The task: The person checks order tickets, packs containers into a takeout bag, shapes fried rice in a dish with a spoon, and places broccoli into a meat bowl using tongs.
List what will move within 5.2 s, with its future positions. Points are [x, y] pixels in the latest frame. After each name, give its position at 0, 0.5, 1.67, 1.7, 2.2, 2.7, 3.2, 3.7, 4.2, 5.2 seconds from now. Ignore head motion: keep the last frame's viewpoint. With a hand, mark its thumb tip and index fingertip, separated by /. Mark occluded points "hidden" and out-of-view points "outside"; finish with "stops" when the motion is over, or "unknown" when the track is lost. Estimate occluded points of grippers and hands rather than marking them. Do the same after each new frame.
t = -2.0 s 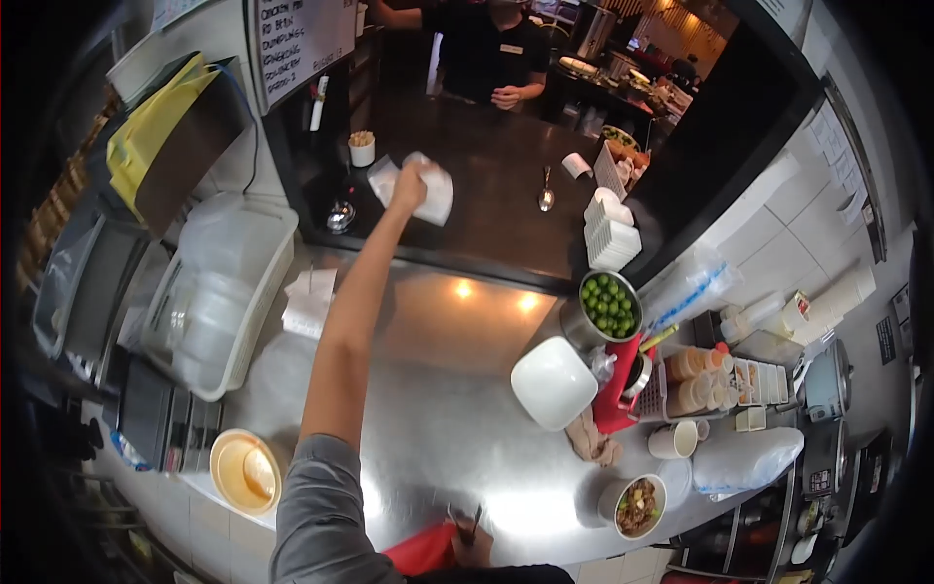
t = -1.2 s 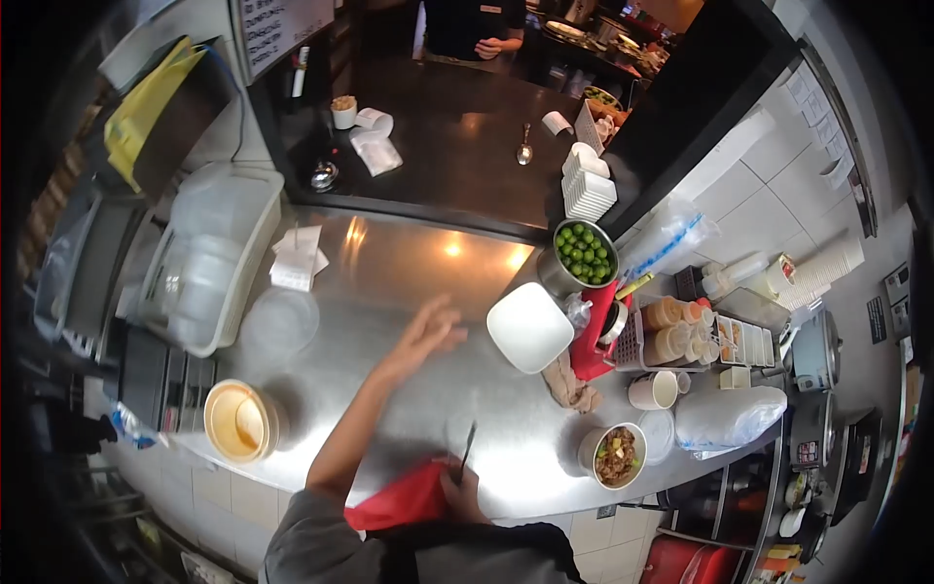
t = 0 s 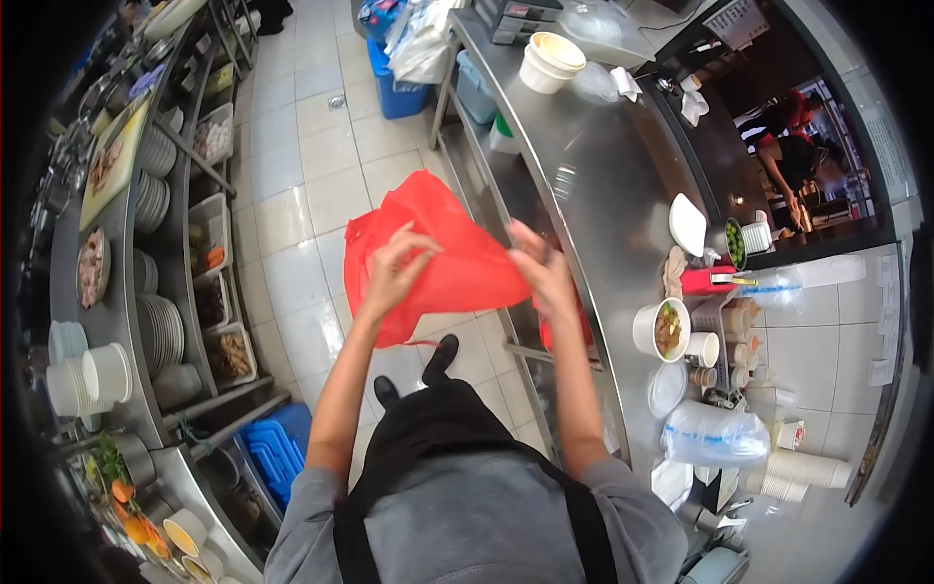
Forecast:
red plastic bag: [430, 260] [341, 341] [521, 345] [518, 340] [514, 313] [562, 316] stops
metal tongs: [546, 247] [383, 293] [549, 273] [548, 274] [577, 287] [719, 384] [733, 376] [718, 354] [717, 362] [718, 375]
white square dish: [687, 223] [687, 223] [687, 223] [687, 223] [687, 223] [687, 223] [677, 223] [656, 262] stops
small broccoli floret: hidden hidden [669, 355] [669, 355] [669, 355] [669, 355] [669, 355] [669, 355] [691, 357] [716, 349]
left hand: [430, 254]/[435, 251] [290, 355]/[287, 341] [539, 294]/[540, 294] [537, 293]/[538, 294] [509, 290]/[508, 288] [648, 238]/[642, 231] [658, 225]/[656, 215] [635, 290]/[616, 272] [660, 331]/[655, 314] [642, 286]/[632, 268]
right hand: [513, 257]/[517, 228] [378, 333]/[383, 336] [553, 303]/[561, 279] [553, 305]/[558, 280] [574, 306]/[586, 285] [706, 396]/[710, 397] [733, 396]/[736, 389] [726, 371]/[725, 367] [725, 367]/[722, 368] [727, 392]/[728, 385]

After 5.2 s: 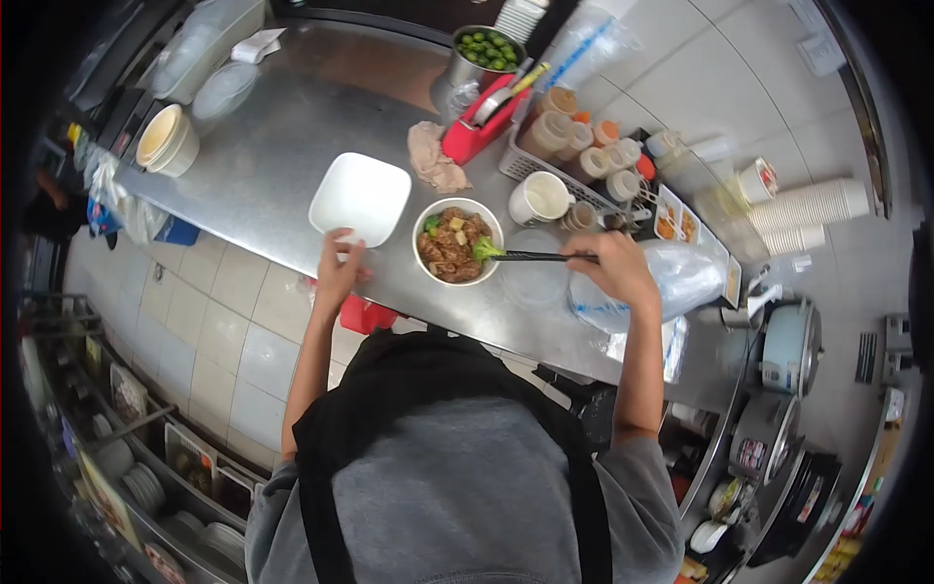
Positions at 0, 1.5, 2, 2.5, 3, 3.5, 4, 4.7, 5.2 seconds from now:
metal tongs: [540, 257] [450, 212] [486, 215] [513, 200] [480, 155] [393, 160] [501, 221] [501, 248] [483, 245]
white square dish: [359, 200] [357, 201] [357, 201] [360, 195] [377, 193] stops
small broccoli floret: [485, 250] [370, 182] stops
broccoli floret: [432, 225] [432, 225] [445, 226] [456, 217] [421, 183] [382, 189] stops
left hand: [362, 247]/[347, 233] [427, 262]/[422, 233] [407, 264]/[402, 249] [351, 232]/[330, 224] [337, 204]/[333, 189] [337, 203]/[335, 189] [408, 262]/[406, 238] [444, 270]/[428, 242] [442, 271]/[428, 243]
right hand: [574, 266]/[571, 255] [480, 195]/[477, 186] [520, 220]/[516, 209] [550, 207]/[544, 193] [527, 156]/[523, 143] [415, 136]/[411, 132] [534, 218]/[531, 207] [533, 263]/[534, 250] [510, 252]/[512, 244]

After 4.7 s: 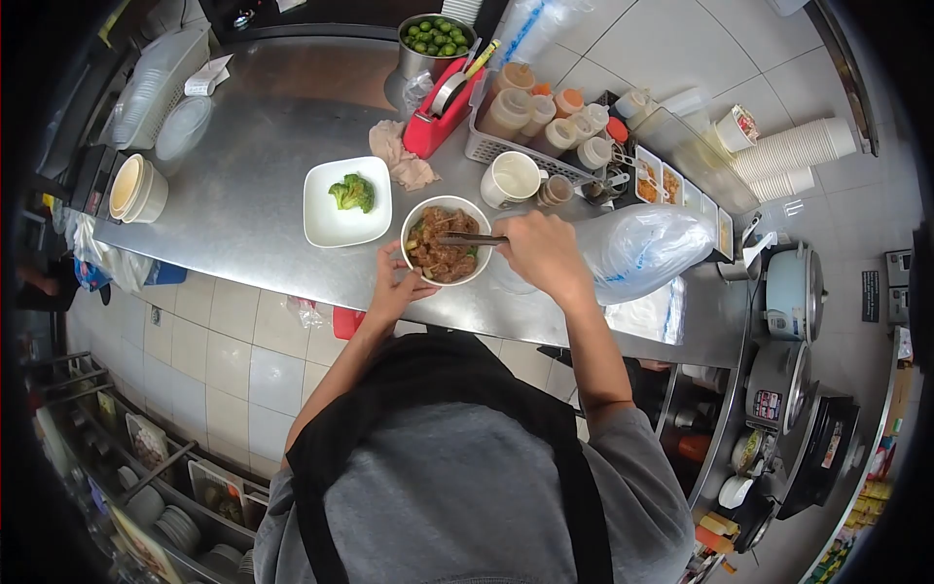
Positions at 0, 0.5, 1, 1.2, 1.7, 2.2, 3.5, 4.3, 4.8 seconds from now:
metal tongs: [471, 239] [453, 239] [449, 206] [461, 201] [469, 203] [467, 209] [375, 199] [463, 183] [461, 210]
broccoli floret: hidden [430, 219] [430, 219] [433, 217] [438, 214] [440, 213] [353, 214] [350, 205] [350, 205]
left hand: [421, 269]/[401, 243] [420, 270]/[402, 244] [419, 270]/[401, 244] [418, 272]/[402, 245] [415, 267]/[401, 241] [412, 268]/[401, 239] [341, 254]/[328, 248] [356, 271]/[352, 260] [411, 263]/[406, 237]
right hand: [507, 249]/[507, 236] [481, 242]/[482, 233] [482, 182]/[480, 183] [491, 191]/[487, 182] [500, 198]/[497, 191] [498, 200]/[493, 200] [406, 196]/[404, 192] [498, 185]/[494, 172] [482, 202]/[473, 193]

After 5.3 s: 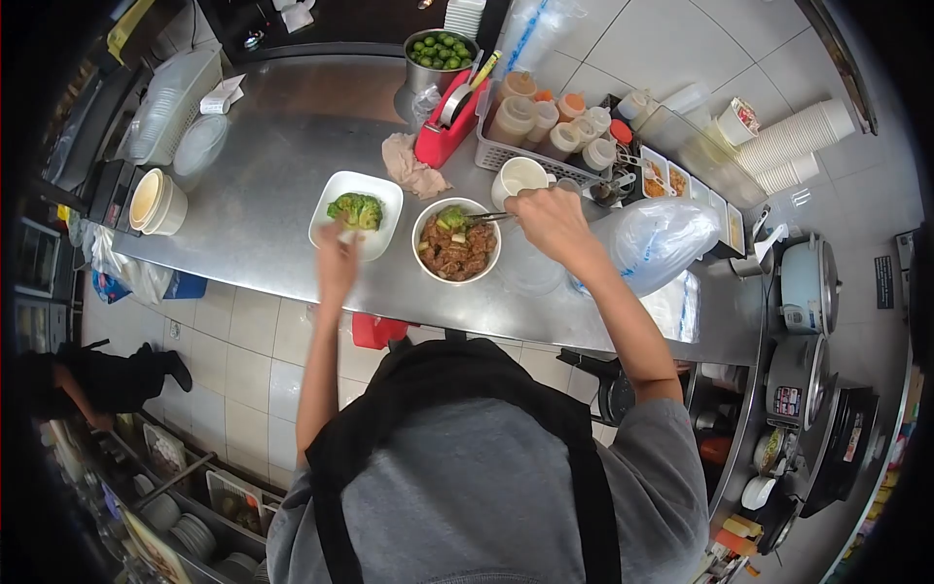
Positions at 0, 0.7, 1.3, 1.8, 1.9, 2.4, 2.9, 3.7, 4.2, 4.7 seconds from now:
metal tongs: [490, 216] [502, 203] [489, 195] [372, 191] [373, 193] [403, 165] [464, 207] [494, 218] [461, 190] [386, 179]
broccoli floret: [454, 220] [449, 219] [419, 220] [326, 219] [329, 220] [347, 203] [347, 203] [347, 203] [347, 203] hidden
broccoli floret: hidden hidden hidden hidden hidden hidden hidden [451, 224] [408, 209] [353, 196]
left hand: [353, 237]/[346, 216] [312, 228]/[307, 219] [314, 244]/[306, 222] [318, 239]/[319, 212] [318, 240]/[320, 213] [308, 221]/[299, 199] [423, 268]/[406, 238] [338, 262]/[335, 248] [334, 254]/[328, 232] [335, 253]/[327, 232]
right hand: [524, 213]/[516, 213] [538, 202]/[533, 197] [526, 190]/[519, 178] [401, 185]/[393, 177] [399, 185]/[392, 177] [437, 162]/[428, 148] [468, 182]/[459, 173] [528, 227]/[523, 217] [494, 201]/[493, 187] [403, 185]/[399, 173]

